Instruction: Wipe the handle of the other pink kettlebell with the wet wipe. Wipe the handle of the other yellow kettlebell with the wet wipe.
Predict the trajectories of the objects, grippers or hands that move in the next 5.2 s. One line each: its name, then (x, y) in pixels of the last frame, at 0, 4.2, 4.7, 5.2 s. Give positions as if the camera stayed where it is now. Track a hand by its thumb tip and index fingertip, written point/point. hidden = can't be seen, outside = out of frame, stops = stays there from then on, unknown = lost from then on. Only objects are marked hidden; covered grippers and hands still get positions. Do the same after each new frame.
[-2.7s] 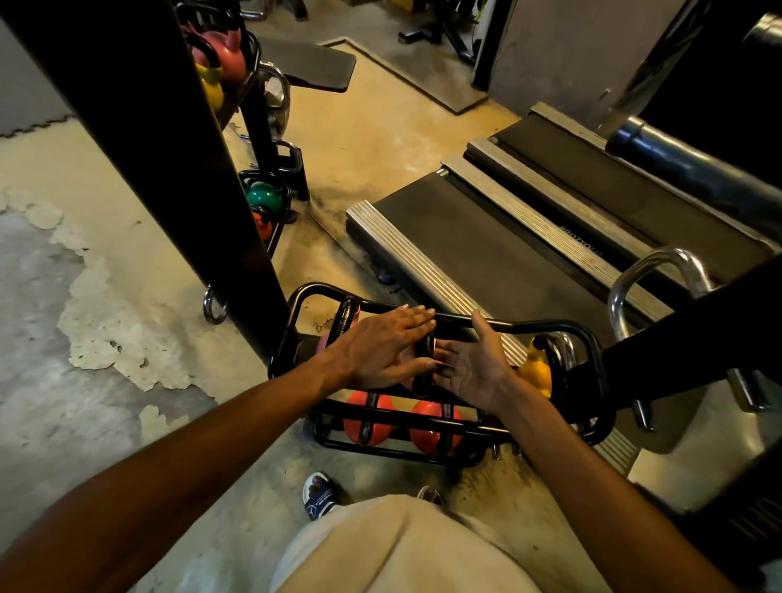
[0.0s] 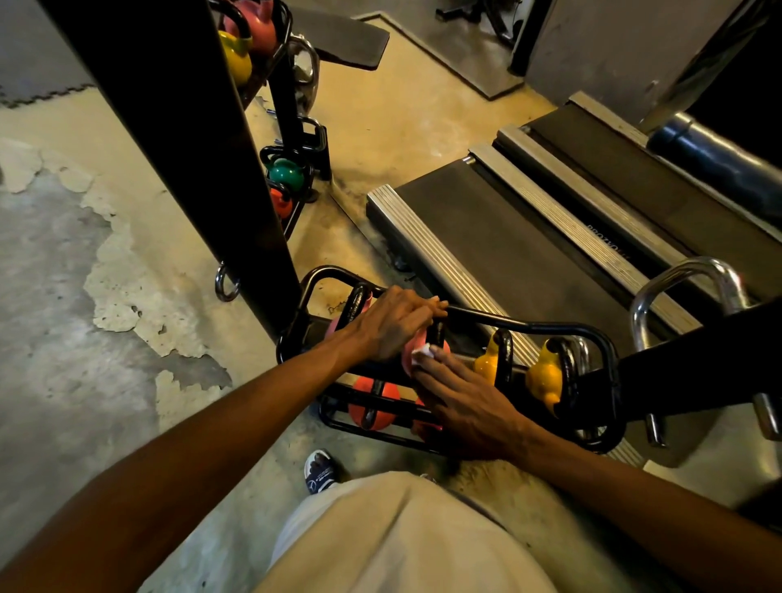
white wet wipe: (424, 352) (446, 315) (444, 347) (458, 360)
right hand: (423, 408)/(423, 374) (467, 281)/(435, 311) (457, 321)/(435, 334) (456, 361)/(461, 349)

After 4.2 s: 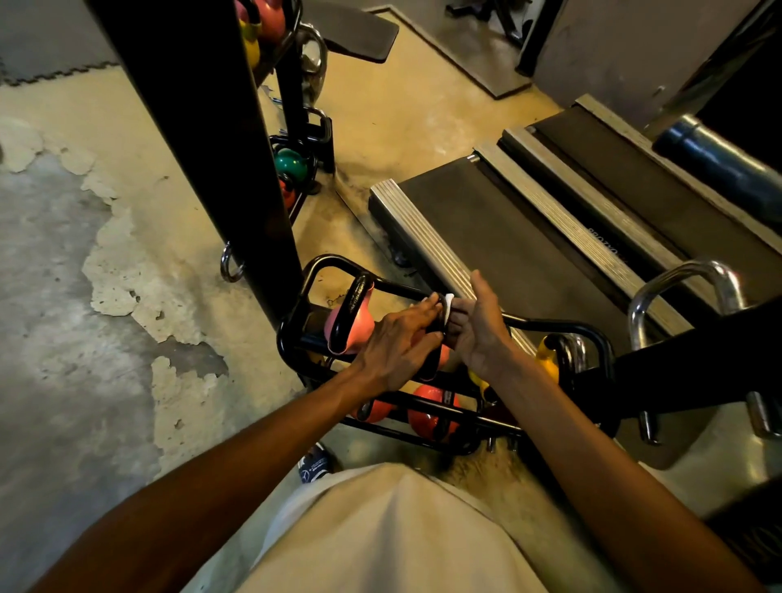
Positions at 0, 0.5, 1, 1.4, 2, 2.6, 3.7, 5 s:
white wet wipe: (447, 307) (444, 338) (457, 351) (503, 350) (524, 329) (509, 323) (511, 358) (511, 352)
right hand: (469, 274)/(436, 303) (458, 312)/(435, 325) (456, 352)/(460, 341) (510, 354)/(518, 344) (533, 331)/(530, 317) (535, 299)/(494, 319) (537, 307)/(503, 359) (549, 327)/(500, 353)

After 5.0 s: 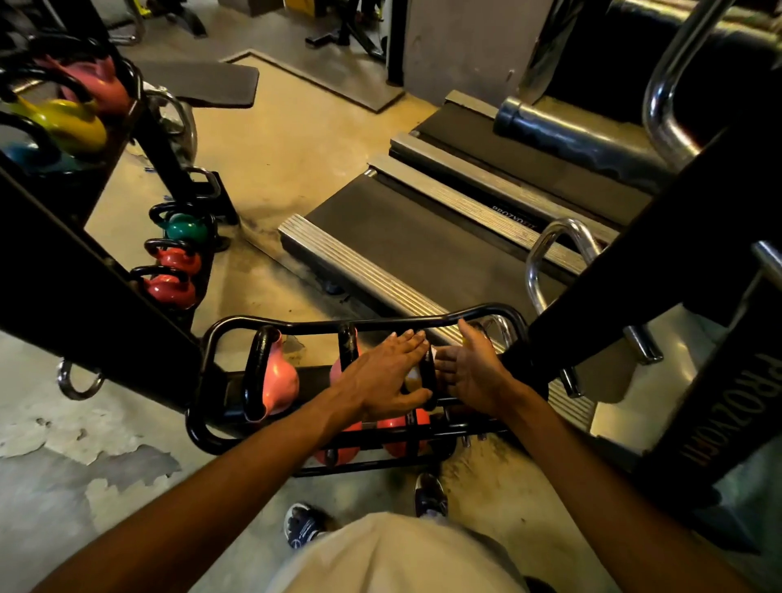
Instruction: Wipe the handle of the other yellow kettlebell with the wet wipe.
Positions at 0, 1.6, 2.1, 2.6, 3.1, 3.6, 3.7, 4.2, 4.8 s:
white wet wipe: (433, 356) (438, 369) (432, 364) (426, 359) (415, 359) (409, 332) (412, 331) (431, 342) (434, 367)
left hand: (431, 390)/(428, 334) (406, 385)/(427, 334) (407, 389)/(426, 336) (402, 385)/(426, 338) (407, 372)/(425, 329) (398, 393)/(417, 359) (407, 400)/(426, 361) (415, 387)/(424, 338) (415, 369)/(428, 337)
right hand: (456, 321)/(424, 359) (421, 432)/(435, 377) unknown

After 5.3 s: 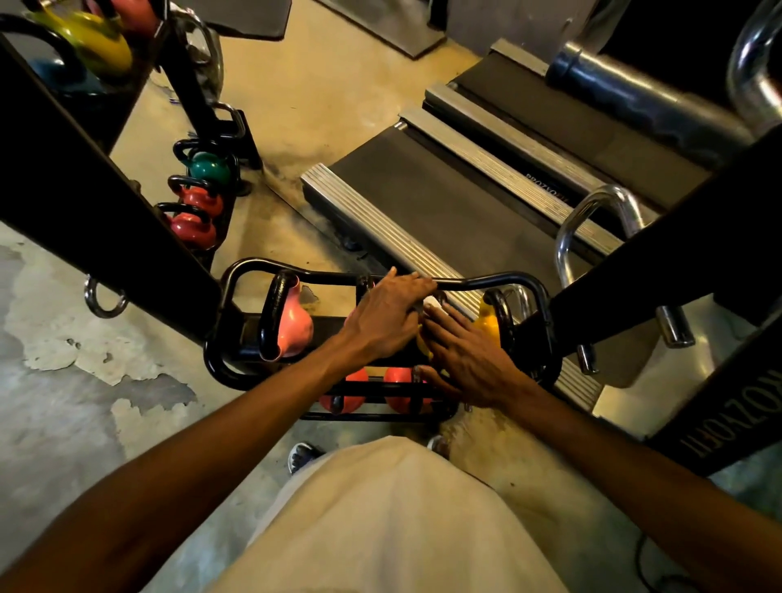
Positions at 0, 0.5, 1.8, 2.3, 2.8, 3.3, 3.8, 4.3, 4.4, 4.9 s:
white wet wipe: (431, 303) (439, 289) (508, 309) (510, 289) (501, 288) (492, 296) (507, 294) (511, 309) (513, 315) (518, 335)
left hand: (412, 310)/(432, 279) (418, 335)/(435, 312) (473, 338)/(484, 308) (486, 349)/(508, 299) (503, 349)/(507, 318) (492, 355)/(490, 347) (487, 353)/(511, 304) (493, 349)/(514, 304) (489, 346)/(512, 300) (491, 343)/(518, 303)
right hand: (417, 365)/(424, 331) (434, 292)/(421, 298) (516, 310)/(521, 300) (515, 295)/(506, 290) (528, 252)/(489, 282) (484, 257)/(483, 302) (528, 252)/(505, 293) (545, 276)/(497, 310) (547, 282)/(497, 316) (514, 342)/(508, 331)

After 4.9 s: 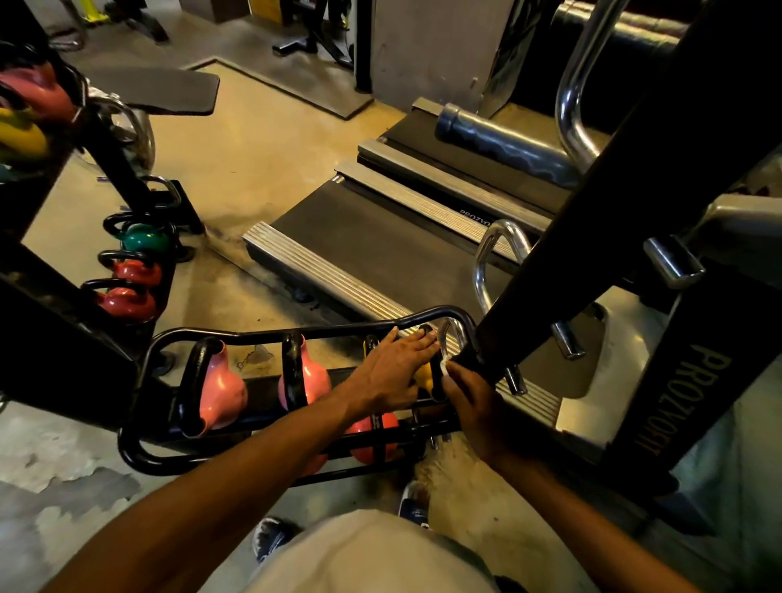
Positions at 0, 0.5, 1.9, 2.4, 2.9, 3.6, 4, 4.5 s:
white wet wipe: (446, 368) (442, 377) (425, 321) (442, 343) (444, 349) (440, 363) (429, 366) (423, 328)
left hand: (423, 379)/(443, 336) (421, 378)/(443, 336) (409, 371)/(433, 339) (415, 376)/(440, 338) (418, 372)/(438, 337) (423, 367)/(437, 339) (424, 369)/(439, 342) (402, 363)/(415, 323)
right hand: (442, 376)/(438, 365) (429, 393)/(439, 361) (428, 326)/(414, 331) (457, 312)/(424, 338) (465, 308)/(441, 337) (413, 428)/(433, 375) (413, 432)/(415, 386) (417, 359)/(415, 334)

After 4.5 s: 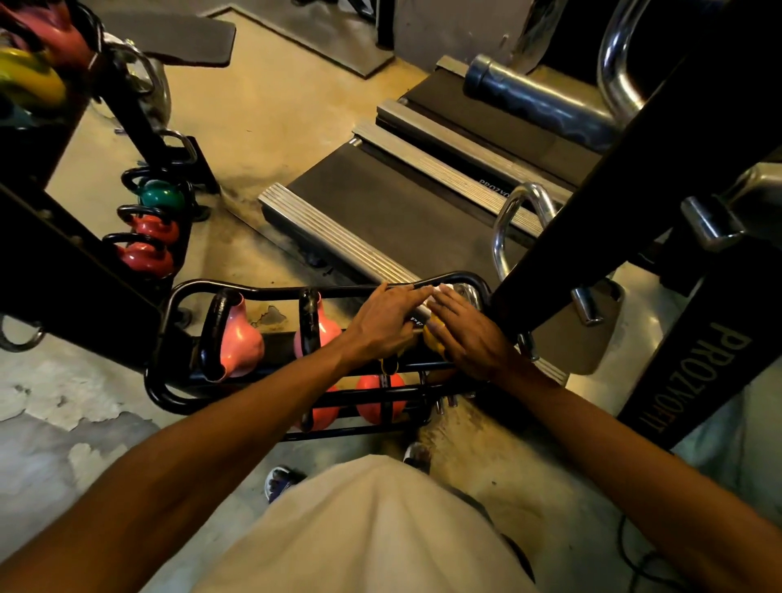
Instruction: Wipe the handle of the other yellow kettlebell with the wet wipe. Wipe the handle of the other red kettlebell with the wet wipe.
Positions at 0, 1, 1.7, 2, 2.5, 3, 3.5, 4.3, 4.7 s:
white wet wipe: (439, 291) (461, 326) (449, 386) (397, 402) (333, 472) (315, 443) (331, 379) (314, 368) (310, 365)
left hand: (416, 323)/(431, 286) (428, 342)/(453, 304) (403, 400)/(425, 364) (340, 461)/(352, 417) (274, 533)/(280, 481) (282, 492)/(295, 457) (323, 416)/(313, 391) (324, 408)/(311, 381) (323, 408)/(310, 381)
right hand: (431, 320)/(430, 297) (460, 336)/(456, 337) (462, 392)/(462, 378) (407, 405)/(405, 389) (346, 470)/(343, 454) (322, 441)/(320, 430) (334, 382)/(333, 374) (327, 347)/(317, 361) (318, 346)/(313, 354)

